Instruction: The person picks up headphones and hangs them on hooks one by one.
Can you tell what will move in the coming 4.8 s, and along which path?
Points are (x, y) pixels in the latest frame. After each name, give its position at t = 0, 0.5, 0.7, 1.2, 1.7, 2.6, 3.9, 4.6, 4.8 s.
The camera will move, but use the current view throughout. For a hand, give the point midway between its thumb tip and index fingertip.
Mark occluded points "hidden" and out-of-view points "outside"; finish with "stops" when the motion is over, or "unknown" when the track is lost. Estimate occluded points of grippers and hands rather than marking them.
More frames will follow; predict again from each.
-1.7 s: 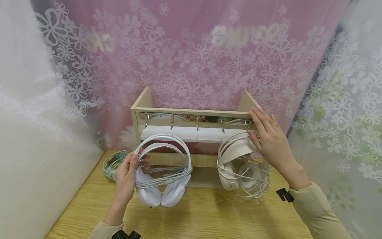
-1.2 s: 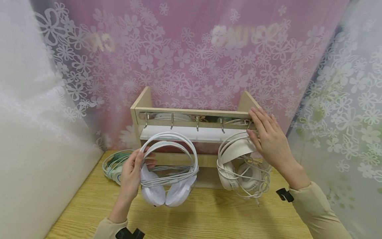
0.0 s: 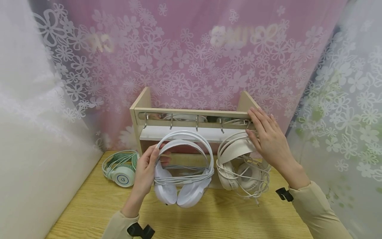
white headphones: (183, 171) (188, 165) (189, 164) (190, 163) (193, 163) (192, 161) stops
left hand: (167, 147) (171, 142) (172, 141) (175, 142) (178, 143) (177, 144) (174, 149) (164, 148) (159, 148)

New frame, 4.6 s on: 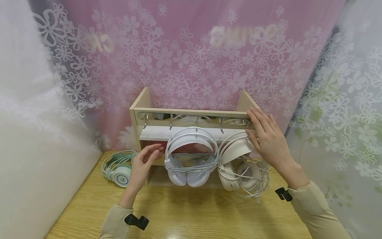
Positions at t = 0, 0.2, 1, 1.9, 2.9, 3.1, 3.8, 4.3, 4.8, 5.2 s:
mint green headphones: (121, 168) (121, 168) (121, 168) (121, 168) (122, 168) (121, 168) (121, 170) (120, 174) (119, 180) (118, 184)
left hand: (164, 148) (158, 148) (138, 153) (134, 162) (135, 167) (134, 167) (131, 170) (129, 176) (128, 182) (128, 187)

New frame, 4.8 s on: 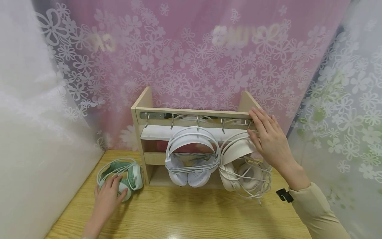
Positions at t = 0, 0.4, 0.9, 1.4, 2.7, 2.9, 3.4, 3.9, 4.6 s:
left hand: (129, 181) (129, 186) (124, 179) (105, 171) (103, 184) (106, 185) (106, 182) (97, 172) (100, 167)

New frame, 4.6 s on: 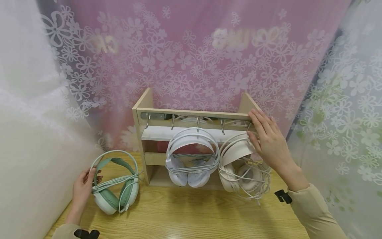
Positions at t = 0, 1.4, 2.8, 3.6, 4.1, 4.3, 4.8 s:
mint green headphones: (115, 183) (106, 181) (109, 171) (124, 162) (128, 156) stops
left hand: (101, 167) (87, 165) (87, 154) (105, 143) (109, 139) (107, 138) (105, 138)

